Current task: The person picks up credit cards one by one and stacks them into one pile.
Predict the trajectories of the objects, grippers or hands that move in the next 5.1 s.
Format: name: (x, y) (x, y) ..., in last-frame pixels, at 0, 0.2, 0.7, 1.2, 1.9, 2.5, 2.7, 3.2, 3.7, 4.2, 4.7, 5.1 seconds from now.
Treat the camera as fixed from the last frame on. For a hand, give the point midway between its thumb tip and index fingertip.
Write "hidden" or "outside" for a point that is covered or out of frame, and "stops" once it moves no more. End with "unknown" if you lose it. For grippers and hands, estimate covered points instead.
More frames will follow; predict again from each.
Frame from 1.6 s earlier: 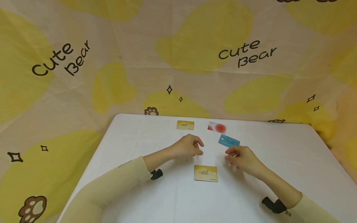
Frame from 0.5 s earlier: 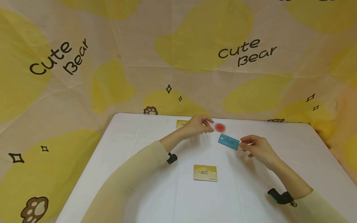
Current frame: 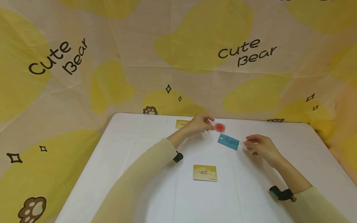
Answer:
blue VIP card: (229, 142) (229, 142) (229, 142) (229, 141) (229, 142) (229, 141) (229, 141) (227, 141) (225, 140) (221, 141) (218, 144) (215, 147)
left hand: (212, 125) (213, 126) (217, 132) (219, 136) (220, 138) (220, 138) (219, 137) (217, 135) (215, 134) (211, 136) (208, 138) (204, 142)
right hand: (243, 140) (243, 141) (239, 143) (235, 145) (235, 146) (237, 144) (237, 144) (236, 141) (234, 140) (231, 141) (228, 143) (224, 145)

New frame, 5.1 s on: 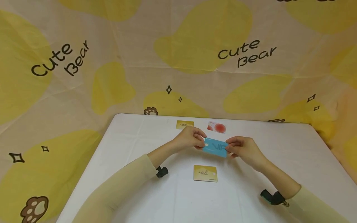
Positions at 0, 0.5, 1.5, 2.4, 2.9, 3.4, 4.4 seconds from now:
blue VIP card: (215, 147) (211, 152) (207, 165) (206, 172) stops
left hand: (204, 142) (199, 147) (195, 162) (195, 169) (194, 171) (194, 171) (189, 160)
right hand: (225, 146) (220, 150) (213, 161) (212, 169) (212, 170) (212, 171) (212, 163)

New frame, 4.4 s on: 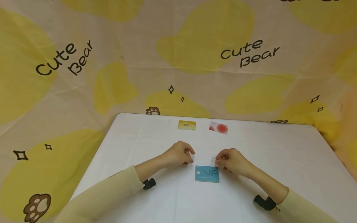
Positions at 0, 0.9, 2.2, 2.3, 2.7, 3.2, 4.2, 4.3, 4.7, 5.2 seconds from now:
left hand: (191, 160) (183, 139) (174, 123) (174, 122) (175, 119) (175, 119) (178, 125) stops
right hand: (214, 163) (208, 141) (199, 124) (198, 124) (195, 122) (193, 121) (191, 126) stops

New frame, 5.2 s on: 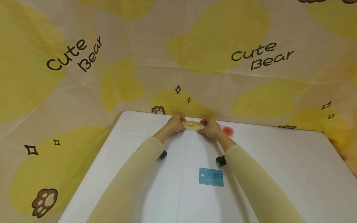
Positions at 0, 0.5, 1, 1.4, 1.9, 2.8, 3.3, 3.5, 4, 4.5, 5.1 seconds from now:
yellow credit card: (192, 126) (192, 125) (193, 125) (193, 126) (196, 126) (198, 128) (200, 133) (201, 136) (204, 140) (206, 149) (210, 160)
left hand: (183, 126) (184, 124) (183, 123) (184, 123) (185, 123) (188, 127) (190, 131) (190, 134) (192, 138) (194, 146) (198, 156)
right hand: (197, 127) (197, 127) (199, 125) (200, 125) (202, 125) (205, 128) (208, 132) (209, 135) (211, 140) (214, 147) (219, 158)

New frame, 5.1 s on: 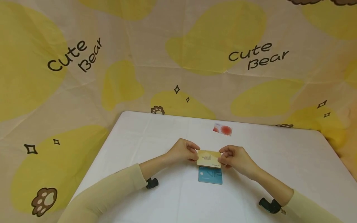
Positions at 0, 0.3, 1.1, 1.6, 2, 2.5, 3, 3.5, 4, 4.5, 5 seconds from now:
yellow credit card: (209, 159) (211, 163) (212, 172) stops
left hand: (197, 155) (199, 160) (200, 169) (200, 171) (199, 173) (200, 172) (200, 172) (200, 172) (198, 169) (201, 154) (201, 141)
right hand: (217, 157) (219, 162) (219, 169) (217, 172) (218, 173) (217, 173) (217, 173) (217, 173) (219, 171) (224, 162) (228, 153)

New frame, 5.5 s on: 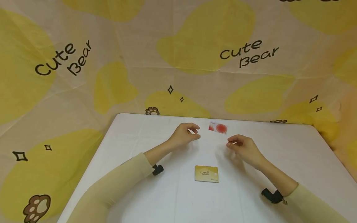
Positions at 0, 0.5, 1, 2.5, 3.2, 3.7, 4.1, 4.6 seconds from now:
left hand: (198, 133) (203, 127) (209, 123) stops
right hand: (226, 144) (227, 138) (228, 132) (226, 128) stops

